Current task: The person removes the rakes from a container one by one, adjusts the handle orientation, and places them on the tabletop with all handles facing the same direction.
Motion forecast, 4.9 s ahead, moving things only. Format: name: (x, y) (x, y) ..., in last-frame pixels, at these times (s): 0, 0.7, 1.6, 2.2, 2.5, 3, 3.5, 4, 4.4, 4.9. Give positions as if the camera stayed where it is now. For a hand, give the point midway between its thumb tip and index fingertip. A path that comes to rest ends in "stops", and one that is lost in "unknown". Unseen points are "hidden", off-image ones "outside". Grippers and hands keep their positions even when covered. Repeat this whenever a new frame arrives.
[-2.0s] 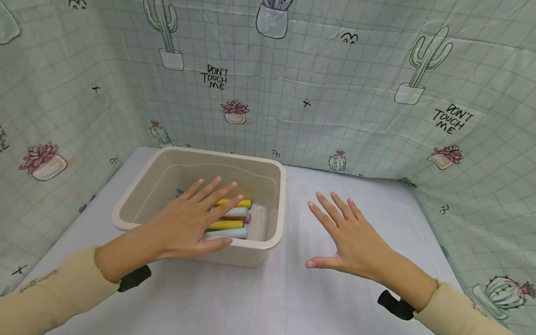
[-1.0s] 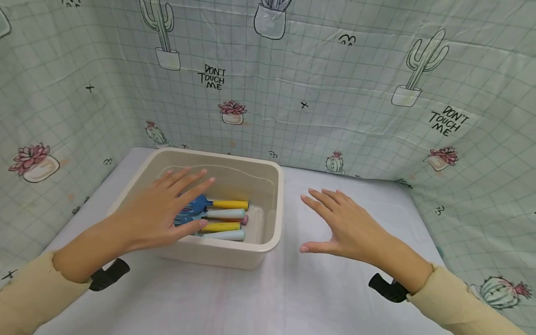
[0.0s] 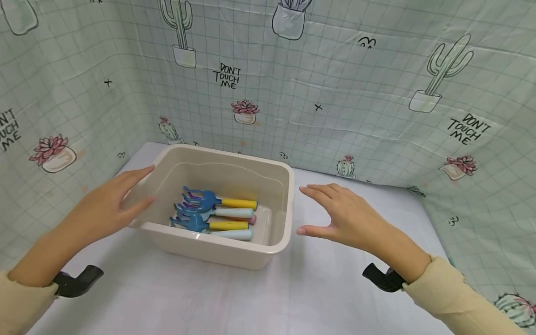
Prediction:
left hand: (159, 184) (140, 190) (141, 196) stops
right hand: (303, 209) (290, 199) (280, 194) (258, 188) (243, 183) (230, 182) (215, 193) (214, 217) (216, 227) (228, 232)

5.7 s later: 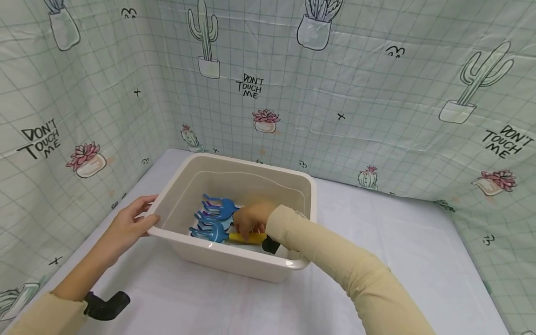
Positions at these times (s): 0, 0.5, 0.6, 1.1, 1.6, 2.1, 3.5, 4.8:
blue rake with yellow handle: (231, 236) (228, 228) (228, 223) (232, 203) (246, 198) (270, 200) (344, 234) (323, 255)
right hand: (245, 237) (243, 229) (243, 226) (248, 209) (260, 205) (283, 210) (344, 244) (323, 265)

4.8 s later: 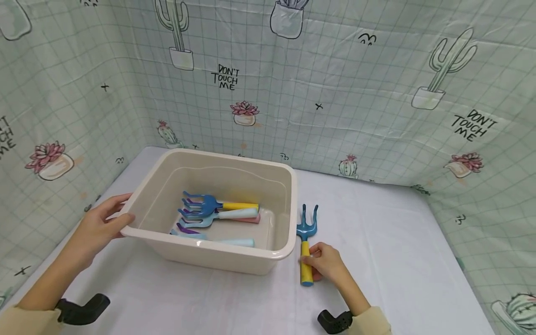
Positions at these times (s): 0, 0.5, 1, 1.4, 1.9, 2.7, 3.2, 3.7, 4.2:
blue rake with yellow handle: (305, 246) (302, 246) (302, 249) (301, 249) (295, 255) stops
right hand: (306, 255) (303, 255) (303, 257) (307, 255) (312, 220) (247, 186) (222, 205) (211, 233) (216, 242)

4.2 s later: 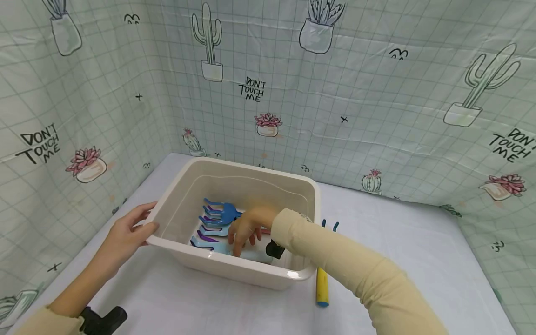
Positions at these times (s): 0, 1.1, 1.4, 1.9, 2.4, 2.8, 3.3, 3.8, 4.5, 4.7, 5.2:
light blue rake: (232, 253) (234, 254) (232, 250) (229, 241) (231, 227) (237, 219) (252, 210) (280, 210) (335, 226) (350, 228) (364, 249)
right hand: (235, 249) (251, 255) (248, 253) (248, 243) (248, 229) (256, 224) (271, 219) (297, 223) (343, 242) (355, 246) (363, 263)

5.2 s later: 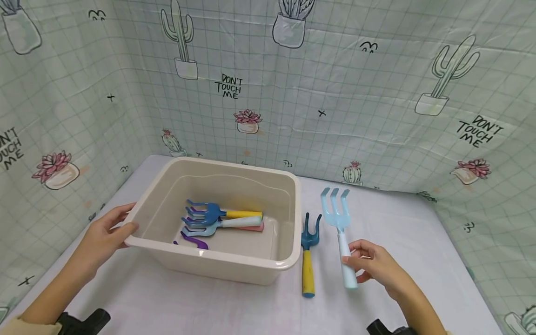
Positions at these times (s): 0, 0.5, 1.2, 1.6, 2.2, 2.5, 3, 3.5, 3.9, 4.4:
light blue rake: (343, 238) (341, 257) (331, 258) (327, 258) (326, 259) (324, 258) (318, 260) stops
right hand: (343, 253) (343, 269) (335, 270) (332, 270) (333, 270) (336, 263) (338, 228) (321, 200) (293, 188) (261, 189)

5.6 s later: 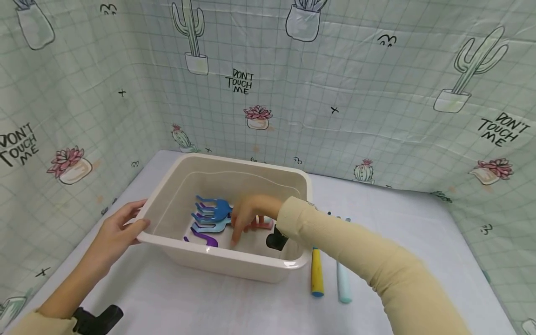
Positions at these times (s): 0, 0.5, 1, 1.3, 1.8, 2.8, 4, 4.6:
purple rake with pink handle: (213, 242) (213, 242) (213, 242) (211, 244) (210, 243) (225, 216) (305, 199) (353, 217)
right hand: (237, 237) (239, 254) (242, 264) (241, 263) (241, 261) (251, 225) (324, 224) (362, 242)

